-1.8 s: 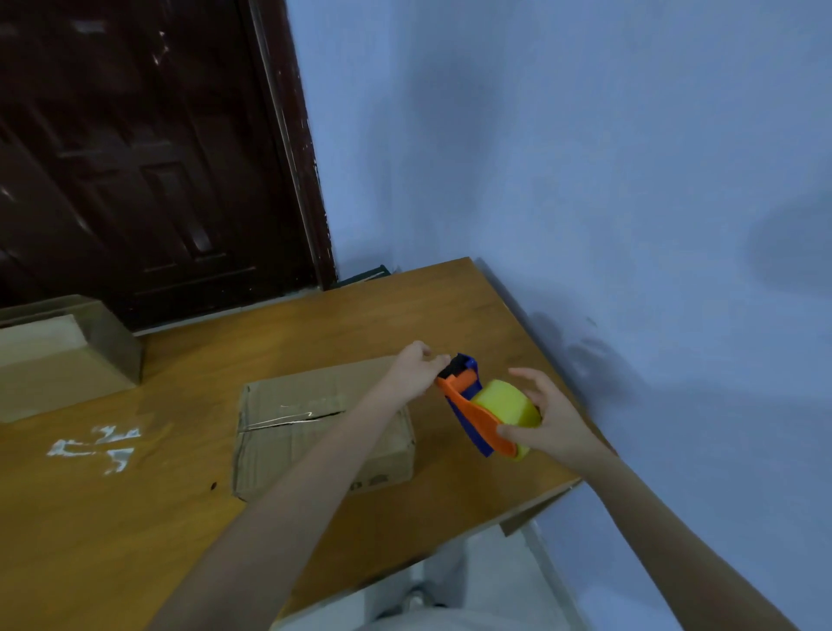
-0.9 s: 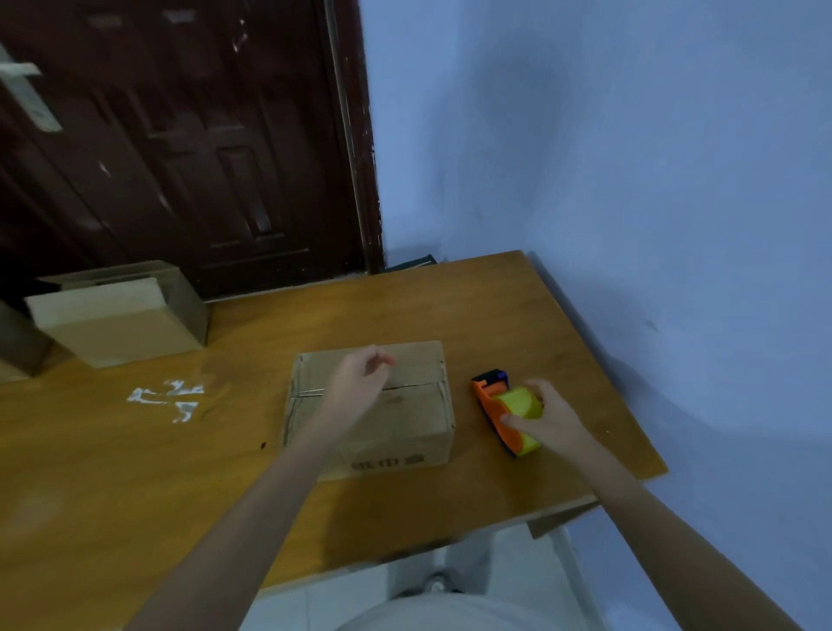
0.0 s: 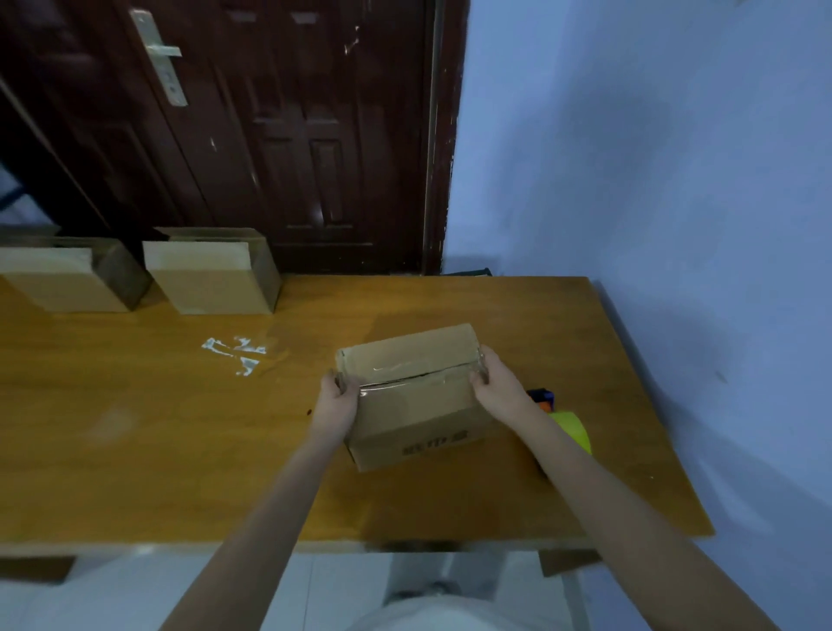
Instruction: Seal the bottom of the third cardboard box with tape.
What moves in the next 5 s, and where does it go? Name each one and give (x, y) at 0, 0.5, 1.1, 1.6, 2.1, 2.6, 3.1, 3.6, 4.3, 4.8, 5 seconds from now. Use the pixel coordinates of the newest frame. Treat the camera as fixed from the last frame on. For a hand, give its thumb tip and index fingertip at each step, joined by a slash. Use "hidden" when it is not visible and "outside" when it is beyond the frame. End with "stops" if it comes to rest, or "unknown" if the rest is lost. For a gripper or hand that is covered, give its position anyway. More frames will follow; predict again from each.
closed cardboard box: (413, 397) (424, 388) (437, 373) stops
orange and blue tape dispenser with yellow roll: (559, 427) (559, 427) (559, 427) (559, 427) (565, 428) (618, 391) (599, 381) (569, 364) (558, 339) (542, 350) (537, 358)
left hand: (357, 373)/(335, 365) (362, 371)/(346, 353) (412, 401)/(393, 395) (445, 388)/(430, 356) (523, 405)/(527, 389) (636, 408)/(620, 352) (598, 376)/(587, 351) (544, 329)/(530, 340) (423, 307)/(419, 285) (400, 323)/(434, 311) (397, 311)/(430, 306)
right hand: (469, 370)/(474, 341) (470, 394)/(495, 382) (476, 358)/(478, 350) (548, 456)/(614, 438) (549, 459)/(574, 457) (590, 430)/(628, 421) (573, 416)/(610, 400) (555, 395)/(579, 371) (592, 359)/(595, 345) (579, 364)/(584, 331) (574, 383)/(575, 341)

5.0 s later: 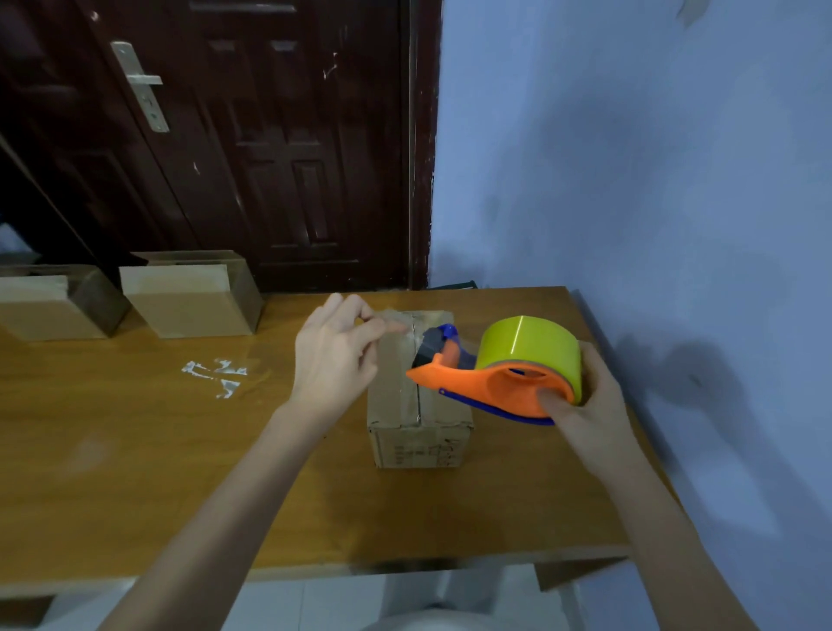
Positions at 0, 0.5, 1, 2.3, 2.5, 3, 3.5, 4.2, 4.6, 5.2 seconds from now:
orange and blue tape dispenser with yellow roll: (501, 370) (493, 373) (526, 350) (469, 333) (472, 346) (473, 353) (494, 375) (512, 362) (512, 369) (481, 385)
left hand: (367, 328)/(401, 322) (348, 353)/(384, 335) (317, 347)/(335, 318) (425, 341)/(408, 336) (420, 346)/(416, 367) (429, 353)/(423, 383) (417, 385)/(433, 418) (384, 446)/(385, 421) (369, 438)/(350, 420) (349, 410)/(338, 396)
right hand: (542, 392)/(541, 351) (533, 390)/(533, 361) (560, 364)/(559, 346) (536, 322)/(511, 328) (495, 341)/(501, 329) (448, 359)/(493, 303) (512, 352)/(539, 342) (531, 340)/(564, 339) (512, 352)/(565, 346) (451, 382)/(514, 353)

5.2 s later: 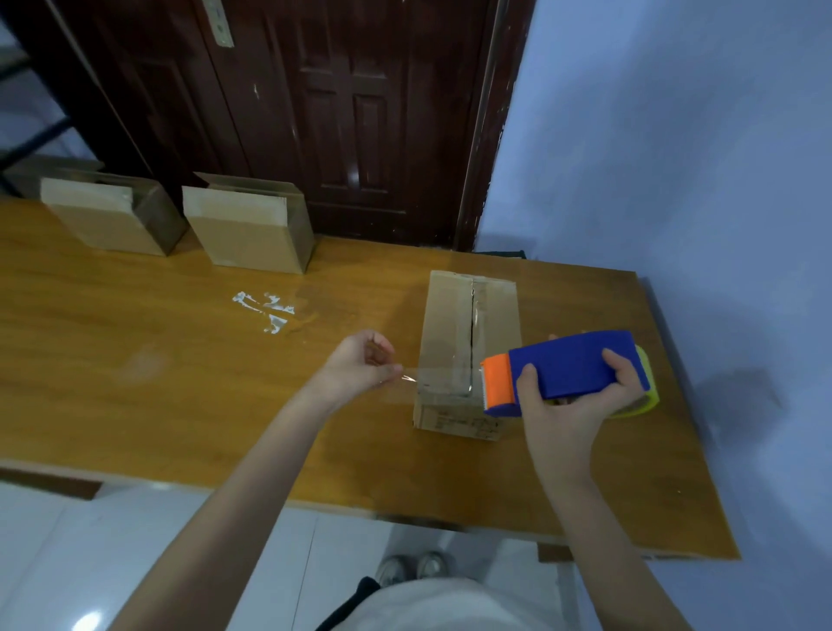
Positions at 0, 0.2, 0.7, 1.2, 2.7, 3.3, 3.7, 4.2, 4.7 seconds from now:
orange and blue tape dispenser with yellow roll: (568, 373) (552, 379) (536, 385) (528, 381) (541, 389) (631, 389) (632, 401) (639, 393) (628, 395)
left hand: (402, 370)/(393, 354) (395, 369)/(387, 354) (389, 370)/(383, 352) (402, 381)/(398, 373) (467, 422)/(453, 383) (441, 410)/(444, 381) (471, 424)/(461, 366) (497, 417)/(511, 377) (498, 407)/(516, 365)
right hand: (523, 362)/(606, 344) (497, 375)/(564, 351) (479, 383)/(521, 361) (468, 374)/(484, 359) (509, 373)/(562, 357) (610, 370)/(677, 363) (593, 385)/(662, 376) (607, 376)/(672, 361) (606, 378)/(655, 362)

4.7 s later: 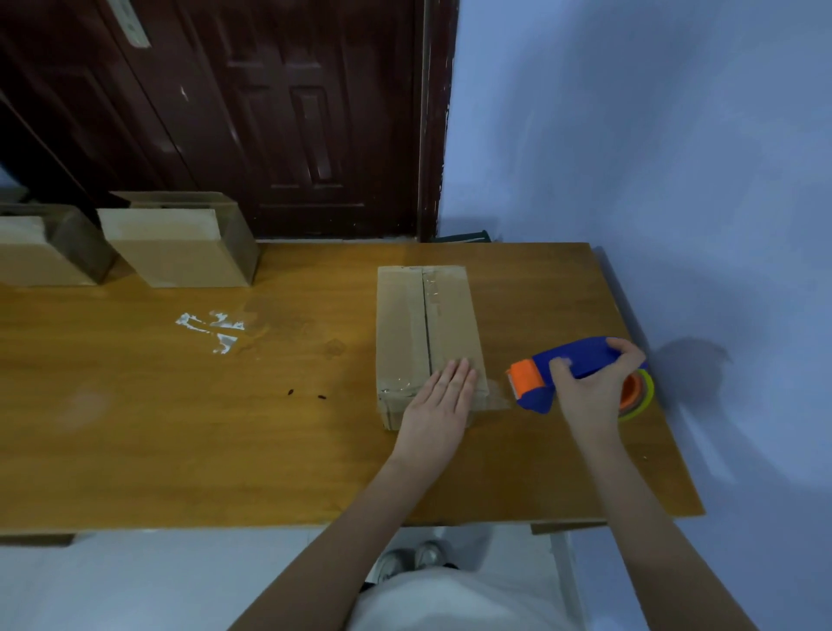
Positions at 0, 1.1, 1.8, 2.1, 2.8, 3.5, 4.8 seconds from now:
orange and blue tape dispenser with yellow roll: (580, 375) (563, 389) (605, 388) (611, 398) (589, 427) (580, 460) (573, 447)
left hand: (454, 403)/(467, 359) (458, 396)/(475, 352) (549, 422)/(541, 379) (554, 424)/(548, 391) (541, 398)/(544, 396) (549, 354)/(556, 351) unknown
right hand: (557, 360)/(602, 339) (517, 381)/(550, 341) (555, 358)/(599, 330) (561, 355)/(602, 341) (543, 414)/(579, 361) (567, 468)/(593, 412) unknown

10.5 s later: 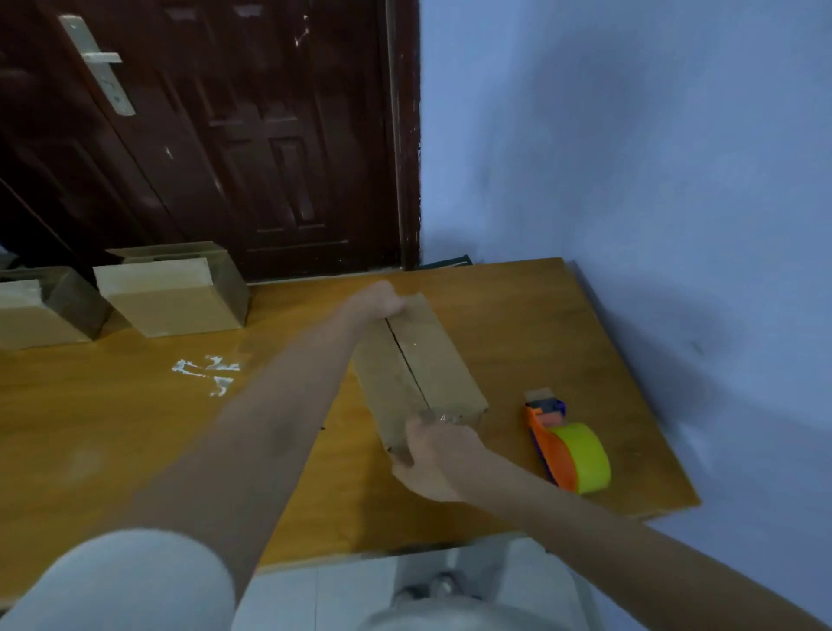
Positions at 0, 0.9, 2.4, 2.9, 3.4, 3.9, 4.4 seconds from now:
orange and blue tape dispenser with yellow roll: (567, 446) (560, 439) (584, 374) (542, 373) (514, 348) (479, 369) (459, 377)
left hand: (405, 301)/(391, 301) (445, 450)/(443, 403) (561, 422)/(557, 334) (539, 365)/(532, 355) (433, 373)/(465, 386) (404, 380)/(418, 400) (371, 390)/(375, 409)
right hand: (393, 457)/(415, 437) (550, 476)/(584, 426) (604, 424)/(656, 363) (518, 390)/(543, 322) (508, 333)/(535, 313) (457, 371)/(509, 328) (450, 369)/(499, 343)

